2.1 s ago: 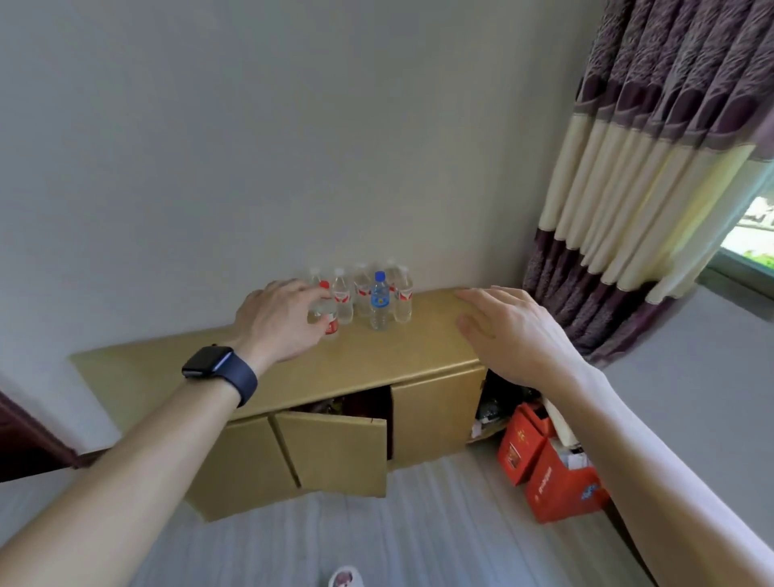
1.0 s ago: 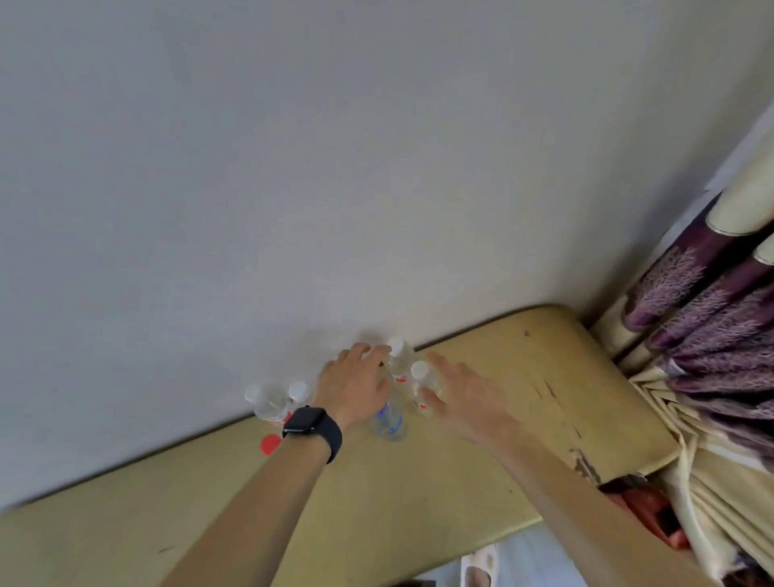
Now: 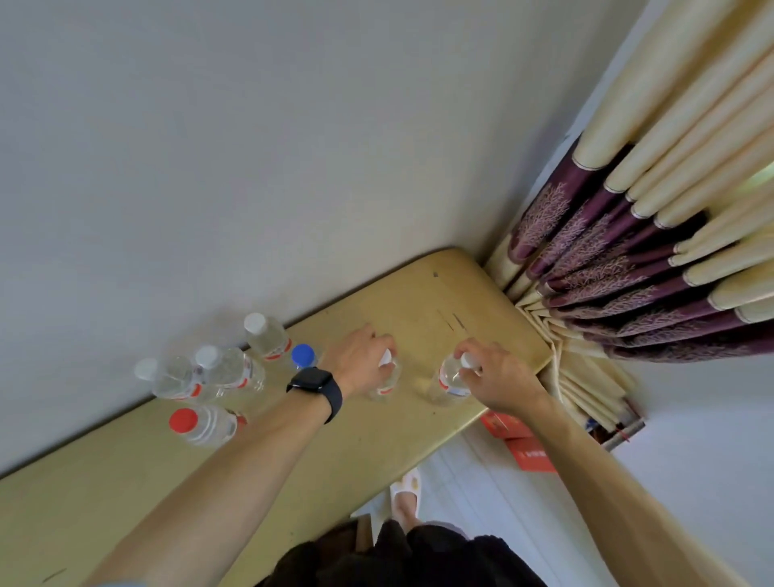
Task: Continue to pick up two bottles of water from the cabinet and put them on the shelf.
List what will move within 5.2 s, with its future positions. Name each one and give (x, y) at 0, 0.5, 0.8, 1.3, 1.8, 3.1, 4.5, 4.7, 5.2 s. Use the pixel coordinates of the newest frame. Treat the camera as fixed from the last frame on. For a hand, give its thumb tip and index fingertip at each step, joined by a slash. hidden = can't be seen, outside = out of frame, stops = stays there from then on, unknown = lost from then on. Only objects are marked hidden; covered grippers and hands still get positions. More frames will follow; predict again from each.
clear water bottle with white cap and red-white label: (456, 375) (447, 383) (446, 395) outside outside hidden hidden hidden hidden
clear water bottle with white cap and red-white label: (385, 375) (388, 365) (385, 384) (394, 498) outside hidden hidden hidden hidden
left hand: (391, 358)/(390, 349) (401, 374)/(388, 353) (389, 397)/(378, 374) (409, 494)/(394, 463) outside unknown
right hand: (464, 370)/(458, 357) (457, 376)/(468, 367) (453, 393)/(479, 390) outside outside unknown

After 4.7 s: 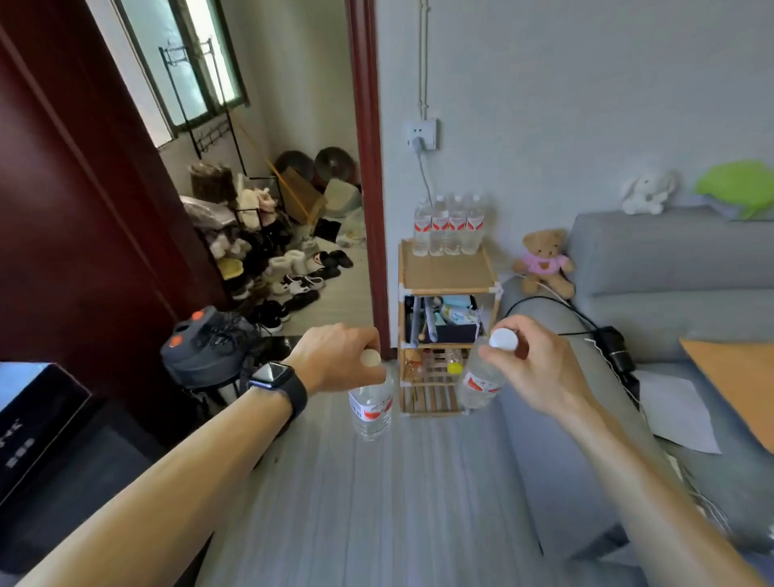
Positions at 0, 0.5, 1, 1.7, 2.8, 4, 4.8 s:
clear water bottle with white cap and red-white label: (486, 373) (472, 272) (462, 216) (446, 190) (441, 201) stops
clear water bottle with white cap and red-white label: (371, 398) (402, 236) (425, 177) (434, 152) (425, 160) (429, 169) (431, 166)
left hand: (381, 365)/(370, 357) (408, 259)/(399, 256) (420, 218)/(413, 217) (427, 211)/(427, 209) (428, 216)/(423, 211) (429, 231)/(416, 226) (432, 227)/(421, 222)
right hand: (480, 349)/(494, 341) (464, 251)/(474, 250) (457, 214)/(461, 211) (443, 208)/(443, 206) (436, 218)/(446, 215) (437, 235)/(444, 227) (433, 236)/(440, 223)

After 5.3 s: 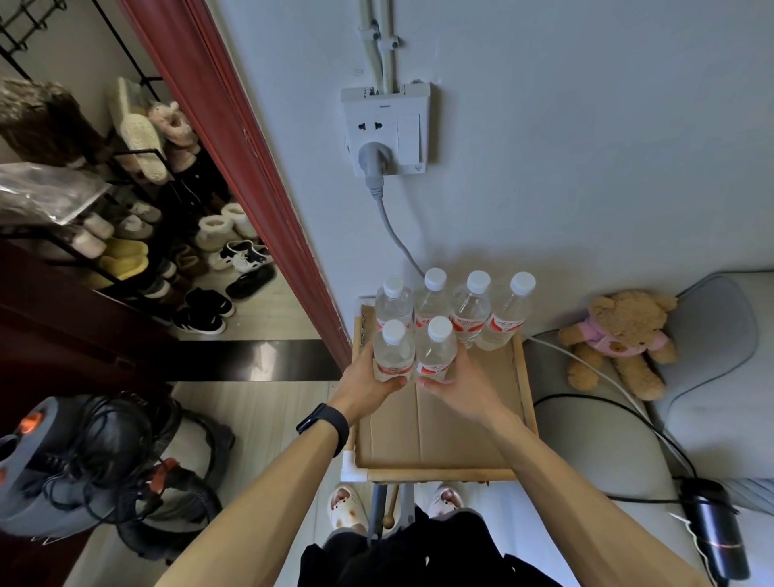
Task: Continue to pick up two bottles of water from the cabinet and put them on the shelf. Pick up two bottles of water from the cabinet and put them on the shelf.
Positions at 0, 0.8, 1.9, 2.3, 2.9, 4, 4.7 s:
clear water bottle with white cap and red-white label: (437, 351) (437, 351) outside hidden hidden hidden hidden
clear water bottle with white cap and red-white label: (393, 353) (398, 350) (356, 579) hidden hidden hidden hidden
left hand: (411, 374)/(383, 329) (401, 376)/(379, 330) outside unknown
right hand: (413, 380)/(429, 333) (418, 381)/(430, 338) outside unknown

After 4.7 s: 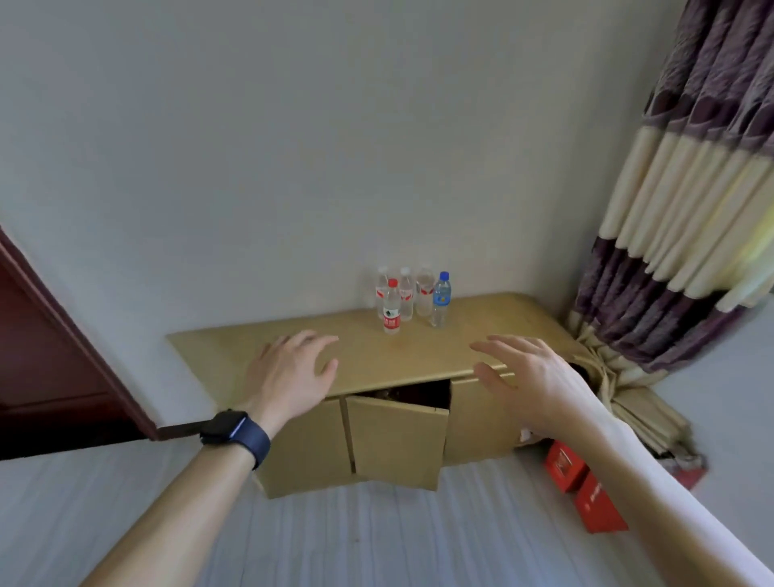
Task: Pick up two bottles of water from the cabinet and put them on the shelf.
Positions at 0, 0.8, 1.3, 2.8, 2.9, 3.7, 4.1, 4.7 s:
clear water bottle with white cap and red-white label: (382, 290) (382, 290) (382, 290) (373, 326) (380, 336) outside hidden hidden
clear water bottle with white cap and red-white label: (405, 294) (405, 294) (405, 294) (416, 357) (423, 380) outside hidden hidden
left hand: (334, 357)/(335, 335) (346, 272)/(345, 264) (381, 268)/(382, 255) (369, 314)/(363, 309) (379, 322)/(374, 317) outside unknown
right hand: (479, 364)/(471, 341) (413, 259)/(408, 253) (398, 262)/(404, 258) (419, 338)/(429, 348) (434, 354)/(441, 363) unknown

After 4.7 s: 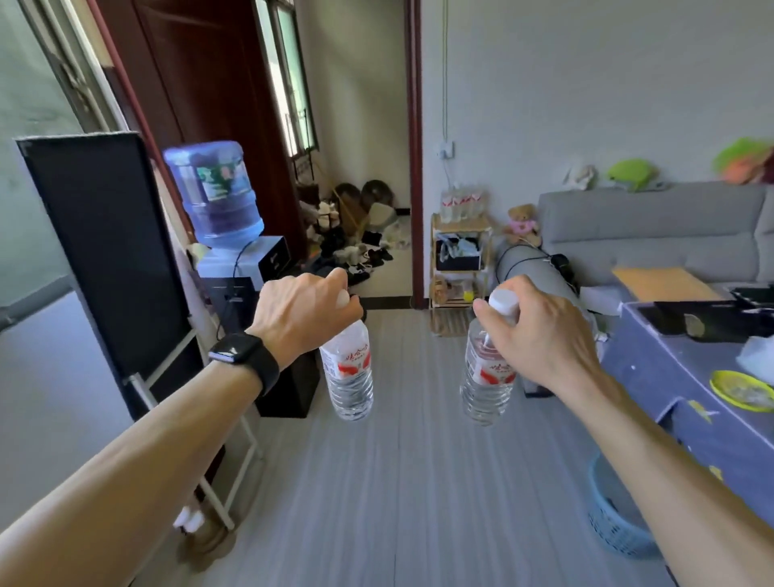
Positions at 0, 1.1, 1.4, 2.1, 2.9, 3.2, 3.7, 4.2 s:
clear water bottle with white cap and red-white label: (347, 363) (416, 218) (429, 208) (452, 203) (470, 195) stops
clear water bottle with white cap and red-white label: (490, 361) (472, 213) (480, 206) (485, 205) (482, 196) stops
left hand: (352, 292)/(333, 291) (423, 184)/(414, 188) (433, 180)/(426, 183) (457, 185)/(451, 186) (473, 184)/(469, 184) (476, 181)/(471, 182) (472, 184)/(468, 185) (471, 186)/(469, 185)
right hand: (478, 301)/(499, 300) (468, 180)/(477, 182) (473, 178)/(479, 178) (479, 185)/(485, 185) (481, 182)/(484, 183) stops

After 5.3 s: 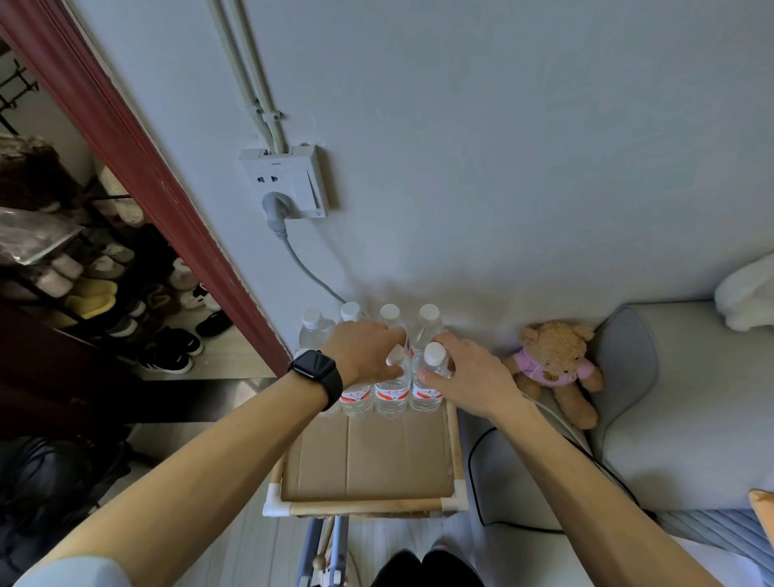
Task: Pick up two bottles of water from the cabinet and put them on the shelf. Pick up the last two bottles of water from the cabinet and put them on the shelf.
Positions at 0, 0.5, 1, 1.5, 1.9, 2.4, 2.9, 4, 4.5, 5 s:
left hand: (405, 363)/(399, 338) (400, 365)/(394, 343) (402, 364)/(395, 342) (402, 363)/(395, 341) (374, 371)/(376, 340) outside unknown
right hand: (420, 368)/(431, 343) (419, 374)/(427, 345) (411, 377)/(425, 349) (414, 376)/(428, 344) (432, 401)/(448, 366) outside unknown

